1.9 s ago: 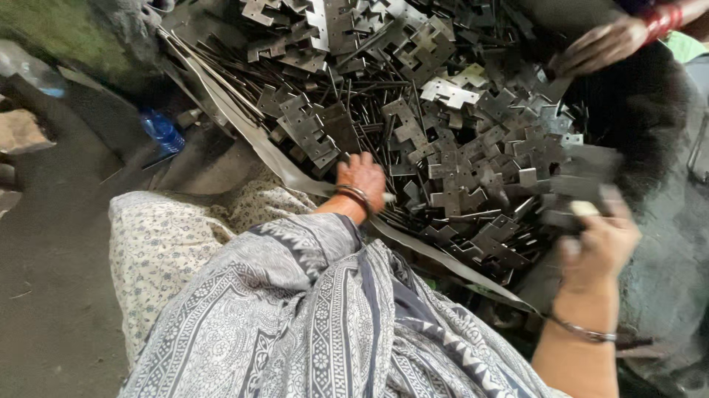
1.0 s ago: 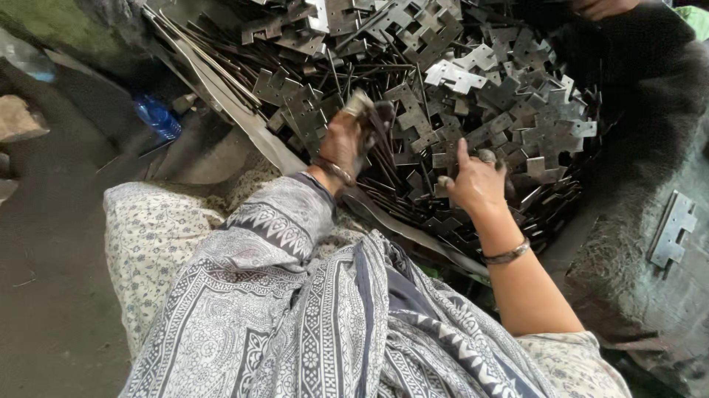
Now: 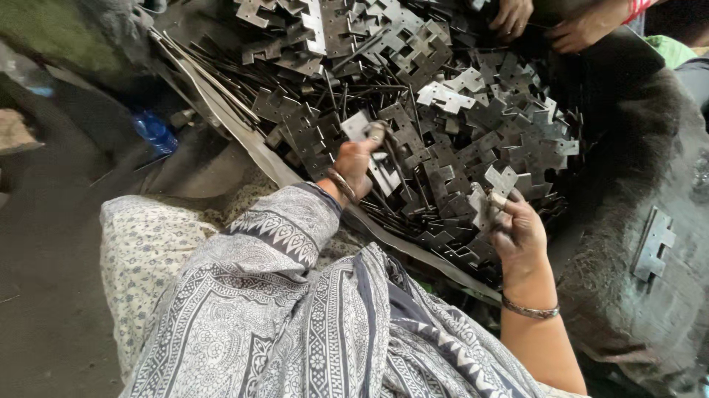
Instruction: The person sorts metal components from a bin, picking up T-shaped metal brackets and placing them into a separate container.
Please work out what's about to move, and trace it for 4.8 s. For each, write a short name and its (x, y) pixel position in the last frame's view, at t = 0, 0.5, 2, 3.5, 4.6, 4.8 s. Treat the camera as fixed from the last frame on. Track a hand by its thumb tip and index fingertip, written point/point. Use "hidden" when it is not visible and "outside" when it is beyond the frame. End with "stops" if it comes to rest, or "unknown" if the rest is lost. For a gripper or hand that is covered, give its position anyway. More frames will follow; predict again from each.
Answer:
notched metal hinge plate: (371, 153) (409, 210) hidden hidden hidden hidden
notched metal hinge plate: (493, 197) (413, 213) hidden hidden hidden hidden
notched metal hinge plate: hidden hidden (397, 147) outside (673, 249) (673, 249)
notched metal hinge plate: hidden hidden hidden hidden (513, 187) (527, 192)
left hand: (379, 133)/(384, 141) (415, 165)/(429, 203) (398, 158)/(401, 141) (406, 122)/(390, 96) (389, 204)/(392, 198) (383, 210)/(390, 206)
right hand: (495, 196)/(496, 182) (413, 225)/(417, 187) (433, 193)/(443, 170) (694, 255)/outside (507, 205)/(508, 188) (558, 200)/(570, 190)

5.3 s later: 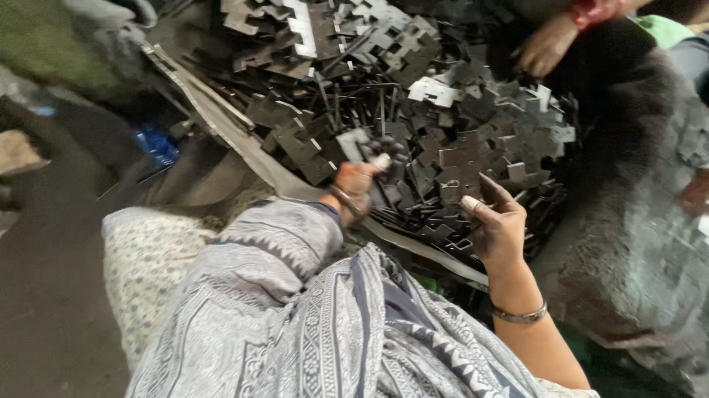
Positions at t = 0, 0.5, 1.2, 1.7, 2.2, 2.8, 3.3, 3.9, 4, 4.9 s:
notched metal hinge plate: (363, 155) (454, 190) (663, 208) (657, 229) (657, 229) (657, 229) hidden hidden hidden hidden
notched metal hinge plate: (463, 177) (456, 189) (663, 208) (657, 229) (657, 229) (657, 229) hidden hidden hidden hidden
notched metal hinge plate: hidden hidden (374, 135) (420, 125) (437, 192) (410, 195) (584, 181) outside stops
notched metal hinge plate: hidden hidden hidden hidden (486, 236) (459, 190) (576, 185) outside stops
left hand: (381, 159)/(378, 164) (435, 199)/(431, 162) (362, 157)/(355, 128) (414, 151)/(415, 141) (420, 185)/(430, 186) (405, 173)/(416, 172) (427, 152)/(418, 120) (412, 155)/(422, 137) (418, 162)/(425, 142) (391, 161)/(403, 154)
right hand: (472, 199)/(478, 173) (481, 196)/(475, 172) (634, 222)/(651, 208) (455, 245)/(454, 231) (505, 252)/(500, 210) (461, 209)/(476, 187) (574, 214)/(585, 191) (572, 208)/(607, 184) (501, 191)/(521, 156) (478, 183)/(472, 168)

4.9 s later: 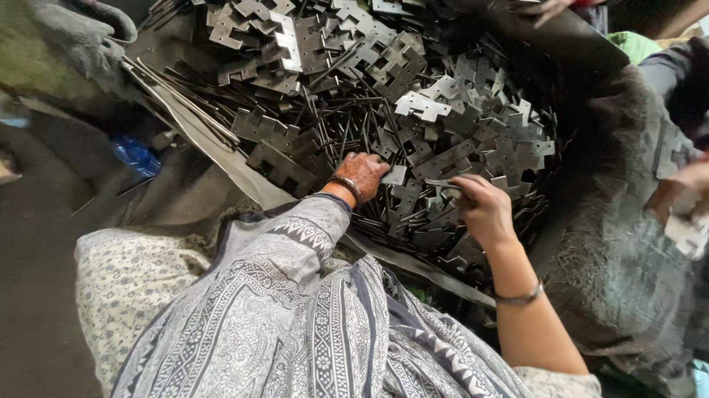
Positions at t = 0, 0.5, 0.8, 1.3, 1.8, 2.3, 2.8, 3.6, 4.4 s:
notched metal hinge plate: (392, 175) (367, 185) (376, 209) (614, 187) (628, 243) (628, 243) (628, 243) hidden hidden
notched metal hinge plate: (445, 184) (429, 193) (382, 215) (614, 187) (628, 243) (628, 243) (628, 243) hidden hidden
notched metal hinge plate: hidden hidden hidden hidden (358, 153) (316, 134) (396, 187) (274, 150) (371, 213)
left hand: (376, 176)/(388, 169) (389, 176)/(399, 181) (411, 181)/(412, 196) (279, 174)/(260, 148) (363, 154)/(365, 150) (321, 116)/(327, 130) (387, 197)/(383, 169) (290, 138)/(293, 140) (359, 173)/(374, 169)
right hand: (460, 197)/(454, 182) (442, 214)/(444, 187) (402, 215)/(400, 188) (606, 217)/(628, 194) (558, 203)/(581, 191) (408, 219)/(411, 173) (409, 208)/(410, 177) (406, 217)/(394, 192) (389, 232)/(371, 176)

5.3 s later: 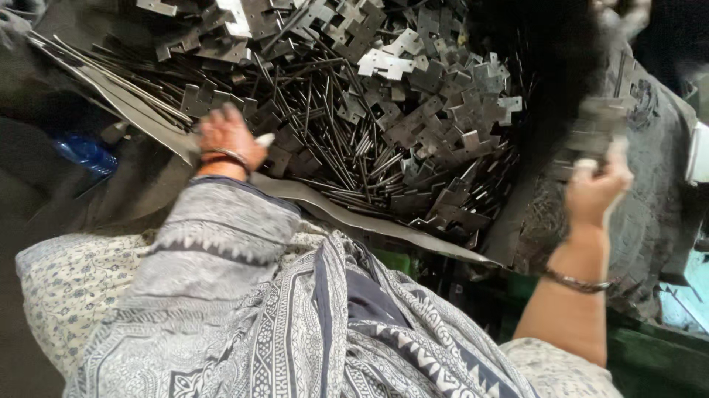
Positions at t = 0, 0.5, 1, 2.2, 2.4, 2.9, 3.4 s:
notched metal hinge plate: (593, 135) (593, 184) (593, 184) hidden hidden hidden hidden
notched metal hinge plate: hidden (279, 136) (292, 99) (291, 115) (291, 117) (353, 202) (616, 153)
notched metal hinge plate: hidden hidden (452, 165) (450, 178) (419, 175) (358, 207) (616, 153)
left hand: (272, 139)/(226, 102) (267, 123)/(266, 104) (290, 92)/(291, 80) (288, 192)/(289, 182) (307, 134)/(310, 141) (344, 159)/(366, 171) (314, 177)/(295, 130)
right hand: (587, 165)/(604, 143) (473, 189)/(487, 156) (470, 168)/(477, 161) (454, 187)/(448, 166) (426, 188)/(421, 166) (359, 217)/(354, 178) (600, 179)/(622, 158)

